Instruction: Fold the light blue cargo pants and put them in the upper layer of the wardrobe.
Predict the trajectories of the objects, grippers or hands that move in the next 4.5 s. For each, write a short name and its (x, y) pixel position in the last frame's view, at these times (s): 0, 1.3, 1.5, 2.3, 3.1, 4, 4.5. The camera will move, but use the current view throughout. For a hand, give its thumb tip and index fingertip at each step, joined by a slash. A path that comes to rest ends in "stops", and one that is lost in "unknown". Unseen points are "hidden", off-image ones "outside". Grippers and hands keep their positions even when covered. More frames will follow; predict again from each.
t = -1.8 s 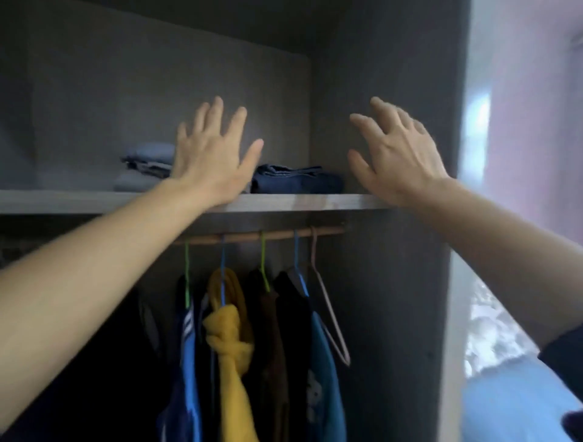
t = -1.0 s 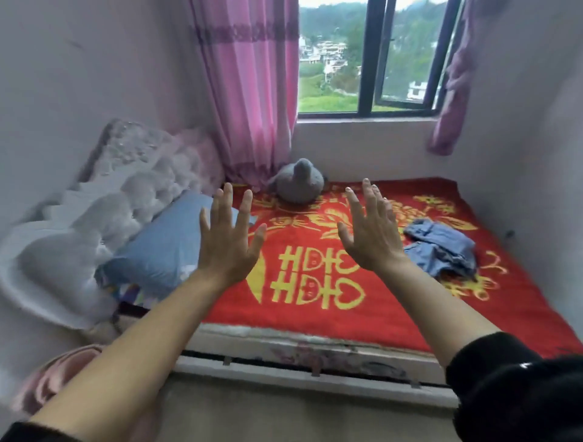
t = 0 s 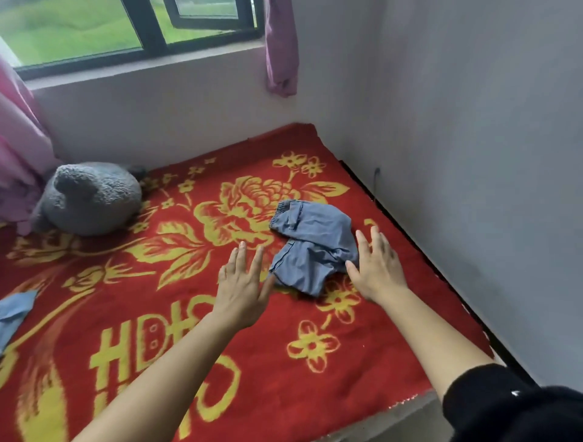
light blue cargo pants: (313, 244) (311, 247) (298, 269) (295, 319) (297, 329) (305, 329) (296, 328)
left hand: (273, 273)/(259, 243) (278, 282)/(283, 273) (252, 315)/(261, 304) (269, 311)/(264, 309) (254, 338)/(255, 335) (301, 324)/(288, 333) (284, 346)/(283, 340)
right hand: (348, 259)/(363, 228) (324, 264)/(321, 250) (311, 299)/(307, 284) (305, 350)/(312, 359) (335, 323)/(325, 311) (359, 332)/(356, 324) (325, 323)/(325, 312)

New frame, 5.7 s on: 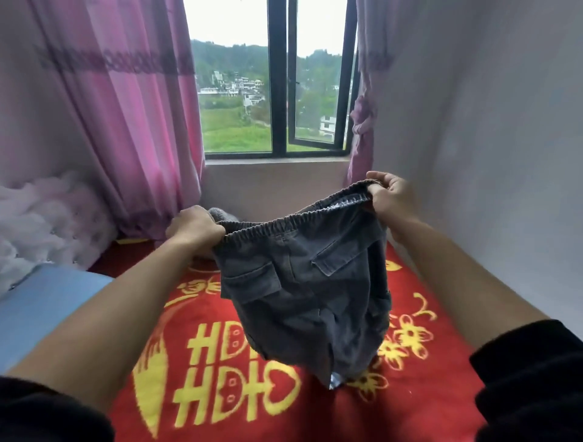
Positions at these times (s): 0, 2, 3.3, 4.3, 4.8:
light blue cargo pants: (308, 283) (311, 206) (306, 349) (308, 367) (310, 360)
left hand: (216, 235)/(216, 238) (262, 176)/(267, 177) (280, 426)/(283, 415) outside/(288, 437) (342, 404)/(339, 404)
right hand: (369, 185)/(363, 177) (376, 170)/(371, 164) (361, 433)/(350, 413) (354, 425)/(353, 423) (369, 377)/(368, 376)

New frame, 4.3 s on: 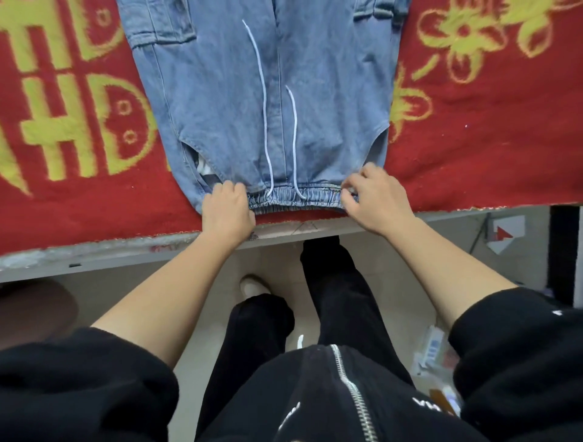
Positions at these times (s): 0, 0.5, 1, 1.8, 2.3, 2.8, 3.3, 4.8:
light blue cargo pants: (271, 82) (276, 67) (281, 49) (217, 48) (207, 74) (231, 123) (235, 111) (235, 65)
left hand: (240, 211)/(236, 199) (333, 156)/(326, 155) (367, 171)/(367, 169) (194, 178)/(178, 174) (173, 171)/(171, 175) (177, 186)/(176, 199) (185, 211)/(179, 218) outside
right hand: (346, 189)/(346, 181) (400, 103)/(397, 99) (409, 64)/(414, 89) (139, 34)/(149, 12) (217, 64)/(243, 41) (271, 152)/(286, 164) (277, 173)/(298, 169) outside

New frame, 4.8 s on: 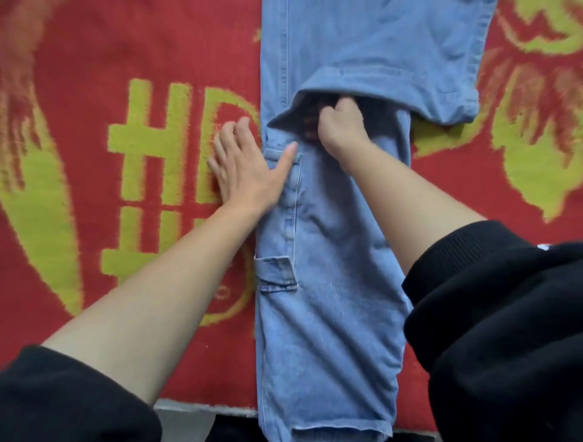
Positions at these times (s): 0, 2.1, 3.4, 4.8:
light blue cargo pants: (335, 200) (334, 150) (344, 223) (339, 207)

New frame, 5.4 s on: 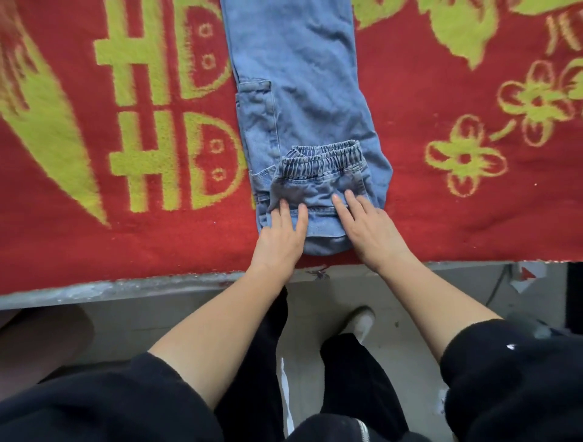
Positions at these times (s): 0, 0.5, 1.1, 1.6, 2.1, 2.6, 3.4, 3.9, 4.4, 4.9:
light blue cargo pants: (308, 114) (301, 147) (306, 162) (302, 155) (300, 154) (301, 171) (320, 196) (327, 211) (318, 207) (262, 247)
left hand: (287, 235)/(299, 200) (293, 331)/(294, 303) (268, 208)/(253, 195) (257, 173)/(240, 161) (293, 283)/(285, 225) (302, 310)/(294, 248) (274, 154)/(257, 145) (293, 171)/(262, 140) (279, 191)/(268, 170) outside
right hand: (358, 231)/(337, 191) (383, 310)/(378, 297) (370, 183)/(374, 155) (339, 183)/(350, 156) (364, 265)/(335, 224) (368, 278)/(345, 238) (350, 138)/(348, 116) (311, 173)/(311, 132) (333, 167)/(329, 154) (412, 372)/(403, 339)

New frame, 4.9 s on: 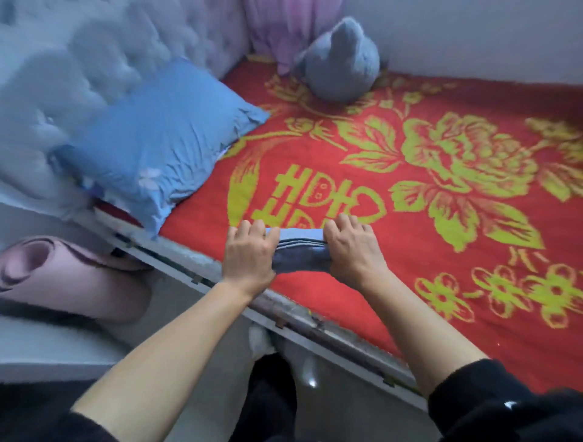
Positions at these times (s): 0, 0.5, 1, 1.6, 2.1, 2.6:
light blue cargo pants: (302, 251) outside hidden hidden hidden hidden
left hand: (264, 268)/(268, 244) outside unknown
right hand: (331, 256)/(331, 235) (94, 245)/(38, 200) unknown

